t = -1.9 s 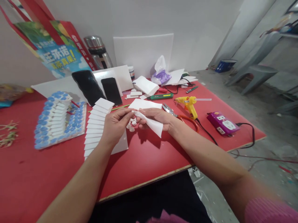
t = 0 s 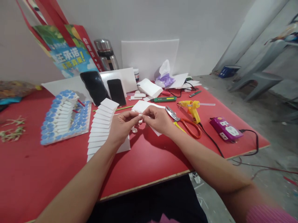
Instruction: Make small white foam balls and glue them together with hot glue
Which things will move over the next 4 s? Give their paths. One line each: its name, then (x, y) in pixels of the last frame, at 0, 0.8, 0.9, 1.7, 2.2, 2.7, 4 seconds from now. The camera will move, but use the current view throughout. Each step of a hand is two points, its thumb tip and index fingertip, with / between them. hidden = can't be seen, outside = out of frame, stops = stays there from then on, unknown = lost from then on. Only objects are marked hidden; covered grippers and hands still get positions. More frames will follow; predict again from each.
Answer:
small white foam piece: (141, 115) (138, 115) (139, 116) (136, 115) (132, 112) (135, 117) (135, 113)
white foam strip: (156, 130) (152, 126) (152, 126) (149, 126) (148, 125) (147, 128) (146, 127)
left hand: (144, 117)/(141, 116) (140, 116)/(138, 117) (140, 117)/(139, 117) (137, 113)/(135, 116) (135, 112)/(133, 114) (136, 115)/(136, 117) (135, 115)/(137, 116)
right hand: (141, 116)/(144, 119) (143, 112)/(137, 118) (143, 114)/(138, 118) (135, 117)/(139, 118) (131, 116)/(135, 119) (135, 119)/(139, 119) (135, 114)/(138, 118)

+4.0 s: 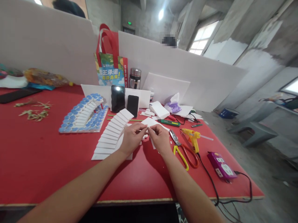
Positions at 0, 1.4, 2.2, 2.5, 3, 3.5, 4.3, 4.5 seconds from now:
white foam strip: (154, 142) (154, 134) (157, 141) (155, 136) stops

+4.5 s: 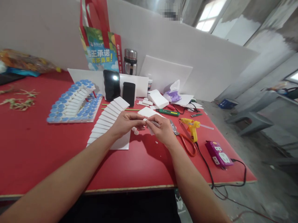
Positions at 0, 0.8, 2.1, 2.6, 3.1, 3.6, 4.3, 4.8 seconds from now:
right hand: (146, 121)/(145, 124) (145, 122)/(146, 124) (146, 122)/(146, 124) (144, 123)/(144, 126) (146, 119)/(148, 123) (146, 120)/(146, 122) (151, 114)/(145, 119) (145, 119)/(142, 119)

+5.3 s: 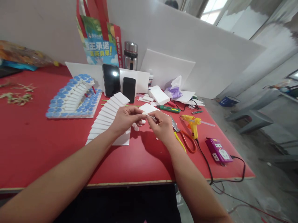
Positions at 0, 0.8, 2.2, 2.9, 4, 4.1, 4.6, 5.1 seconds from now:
right hand: (147, 117)/(146, 120) (147, 119)/(144, 119) (144, 116)/(142, 116) (146, 118)/(143, 119) (146, 114)/(146, 118) (146, 114)/(147, 118) (148, 117)/(147, 119) (150, 112)/(147, 113)

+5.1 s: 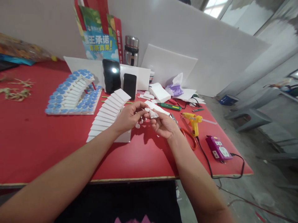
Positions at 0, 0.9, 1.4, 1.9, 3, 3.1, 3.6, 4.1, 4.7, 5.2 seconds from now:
left hand: (149, 111)/(148, 110) (150, 110)/(148, 110) (151, 111)/(148, 110) (150, 112)/(147, 111) (151, 113)/(149, 111) (150, 113)/(149, 112) (151, 117)/(146, 115) stops
right hand: (152, 109)/(148, 110) (148, 111)/(146, 111) (149, 110)/(149, 115) (149, 111)/(147, 114) (149, 113)/(148, 116) (149, 113)/(149, 117) (149, 116)/(148, 118) (153, 106)/(150, 114) (149, 114)/(150, 115) (149, 114)/(150, 117)

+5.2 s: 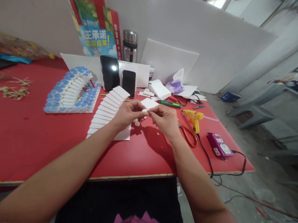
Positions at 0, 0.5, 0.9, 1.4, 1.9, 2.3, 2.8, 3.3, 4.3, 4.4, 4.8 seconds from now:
small white foam piece: (145, 111) (145, 110) (146, 110) (145, 110) (144, 112) (145, 114) (147, 111) (147, 109) (145, 107) (144, 106) (143, 102)
yellow hot glue gun: (195, 118) (195, 118) (195, 118) (195, 118) (195, 118) (195, 118) (195, 118) (195, 118) (197, 115) (202, 113) (169, 109)
left hand: (151, 113)/(144, 111) (151, 113)/(148, 110) (148, 110)/(144, 112) (150, 113)/(145, 113) (150, 117)/(145, 112) (150, 117)/(145, 115) (151, 114)/(148, 112) (150, 112)/(146, 112) (150, 110)/(147, 108) (149, 108)/(145, 107) (145, 103)/(142, 105)
right hand: (148, 112)/(149, 114) (148, 112)/(150, 114) (147, 112)/(151, 111) (146, 113)/(149, 111) (145, 113)/(149, 113) (145, 116)/(149, 115) (149, 110)/(151, 112) (151, 108)/(154, 112) (191, 118)/(192, 122) (193, 115)/(191, 118) (161, 111)/(161, 120)

